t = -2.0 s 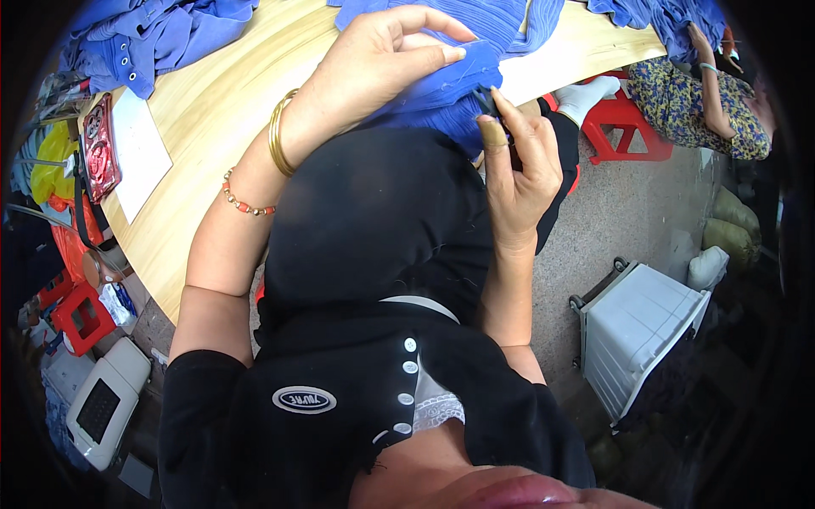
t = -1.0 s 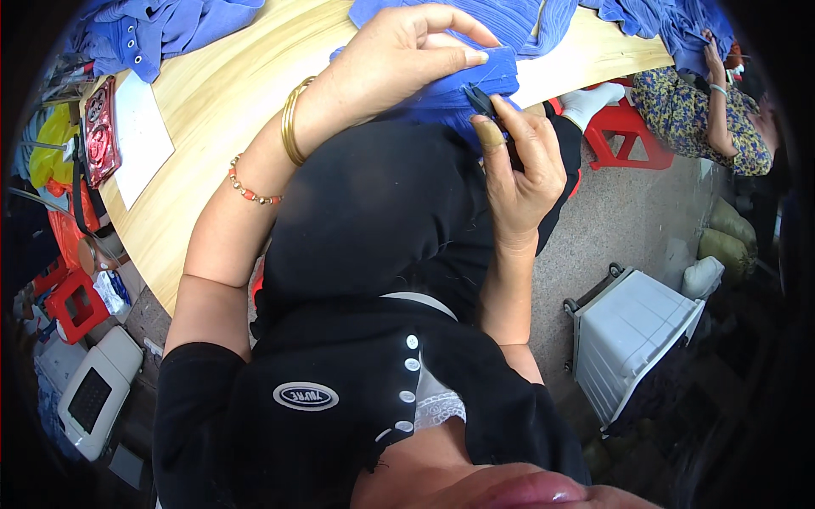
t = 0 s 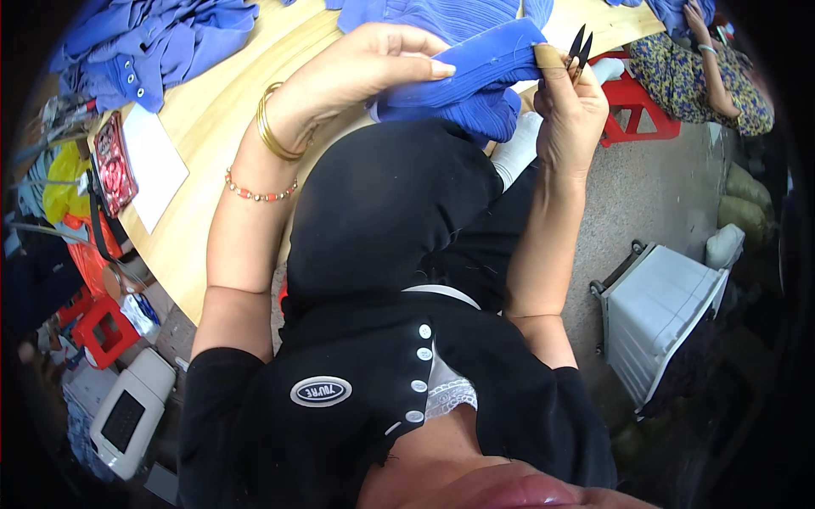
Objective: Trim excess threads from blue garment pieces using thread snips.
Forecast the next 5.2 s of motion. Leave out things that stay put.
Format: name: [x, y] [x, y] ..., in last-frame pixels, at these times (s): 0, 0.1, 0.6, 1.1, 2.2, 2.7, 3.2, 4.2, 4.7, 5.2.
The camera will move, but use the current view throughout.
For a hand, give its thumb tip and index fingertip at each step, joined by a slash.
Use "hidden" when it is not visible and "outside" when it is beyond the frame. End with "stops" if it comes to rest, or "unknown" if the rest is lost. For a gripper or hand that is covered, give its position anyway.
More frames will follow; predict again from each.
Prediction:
blue ribbed garment: [471, 64] [478, 62] [462, 57] [458, 55] [460, 57] [463, 57] [467, 48] [460, 45] [454, 47] [466, 42]
black thread snips: [577, 61] [586, 61] [495, 93] [489, 90] [492, 84] [541, 41] [539, 52] [490, 78] [484, 72] [508, 27]
left hand: [453, 71]/[467, 69] [449, 63]/[465, 63] [443, 42]/[459, 36] [448, 43]/[460, 38] [451, 47]/[460, 31] [439, 74]/[455, 49] [431, 28]/[446, 22] [430, 33]/[447, 28] [432, 34]/[451, 29] [442, 29]/[457, 16]
right hand: [541, 51]/[541, 53] [552, 50]/[551, 49] [475, 99]/[497, 68] [467, 98]/[489, 66] [476, 88]/[491, 63] [499, 35]/[502, 38] [509, 51]/[529, 28] [468, 84]/[487, 51] [461, 80]/[475, 49] [492, 35]/[481, 28]

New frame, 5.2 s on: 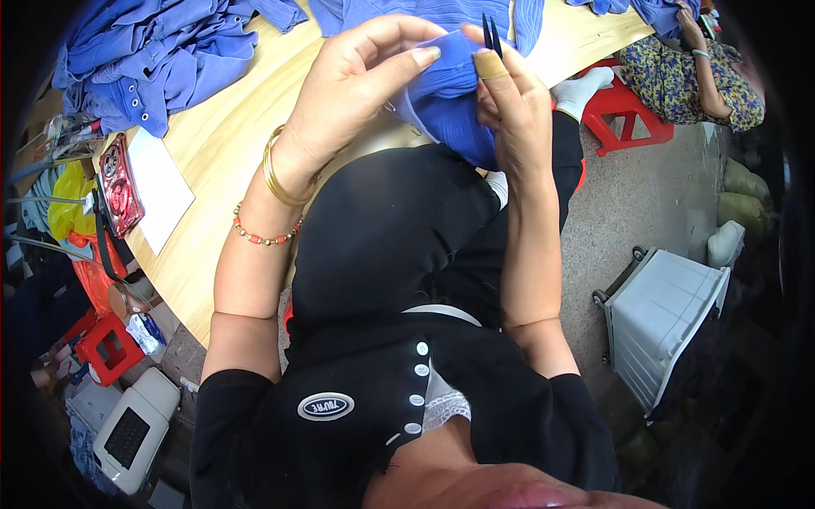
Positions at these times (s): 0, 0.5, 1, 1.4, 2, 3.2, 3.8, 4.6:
blue ribbed garment: [453, 66] [436, 61] [463, 57] [468, 66] [463, 72] [451, 73] [445, 69] [445, 65]
black thread snips: [493, 48] [489, 40] [568, 42] [559, 57] [520, 82] [488, 86] [474, 101] [474, 98]
left hand: [429, 55]/[443, 41] [412, 39]/[423, 24] [412, 52]/[427, 48] [410, 54]/[426, 45] [429, 63]/[442, 55] [431, 61]/[445, 54] [429, 44]/[447, 50] [430, 55]/[447, 40]
right hand: [478, 58]/[468, 50] [452, 50]/[445, 48] [525, 38]/[526, 29] [518, 52]/[521, 41] [492, 86]/[509, 50] [471, 97]/[483, 63] [455, 115]/[470, 75] [462, 110]/[476, 73]

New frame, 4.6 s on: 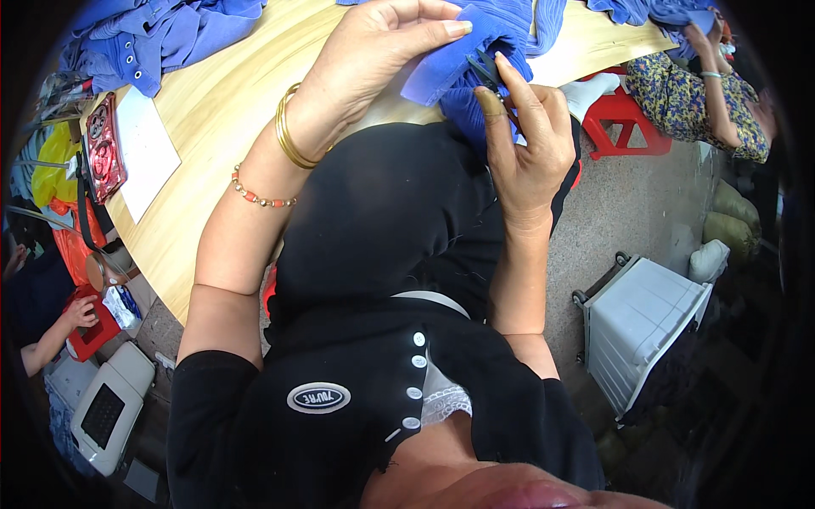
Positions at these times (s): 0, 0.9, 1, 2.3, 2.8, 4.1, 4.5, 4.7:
black thread snips: [494, 84] [490, 85] [491, 83] [488, 117] [465, 98] [459, 93] [477, 91] [469, 87]
left hand: [462, 33]/[479, 22] [453, 22]/[460, 20] [450, 23]/[458, 21] [436, 12]/[449, 8] [428, 8]/[444, 3] [436, 20]/[449, 12] [438, 23]/[451, 13] [431, 21]/[451, 11]
right hand: [478, 95]/[500, 60] [472, 96]/[494, 60] [474, 95]/[497, 59] [456, 116]/[472, 80] [438, 108]/[456, 69] [442, 105]/[452, 71] [454, 98]/[477, 62] [446, 100]/[468, 62]

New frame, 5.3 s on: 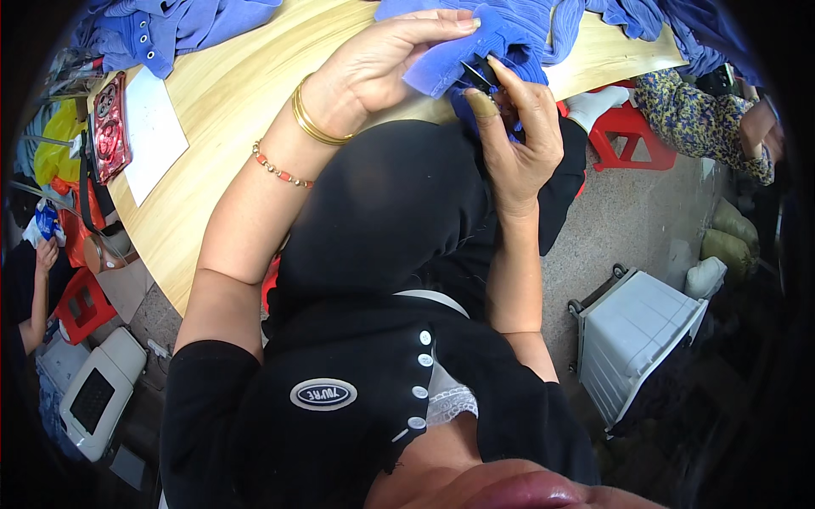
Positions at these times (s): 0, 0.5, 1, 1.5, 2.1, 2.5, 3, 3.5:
blue ribbed garment: [489, 43] [484, 45] [497, 39] [503, 68] [503, 64] [499, 62] [493, 60] [490, 65]
black thread snips: [488, 84] [507, 108] [500, 85] [586, 93] [524, 102] [554, 117] [538, 90] [520, 88]
left hand: [459, 24]/[471, 15] [461, 25]/[471, 18] [468, 39]/[482, 29] [467, 52]/[487, 30] [470, 50]/[482, 21] [472, 48]/[485, 15] stops
right hand: [462, 95]/[489, 61] [460, 94]/[493, 55] [485, 77]/[485, 49] [552, 71]/[547, 62] [486, 89]/[494, 86] [500, 99]/[500, 95] [505, 86]/[529, 58] [495, 87]/[519, 57]

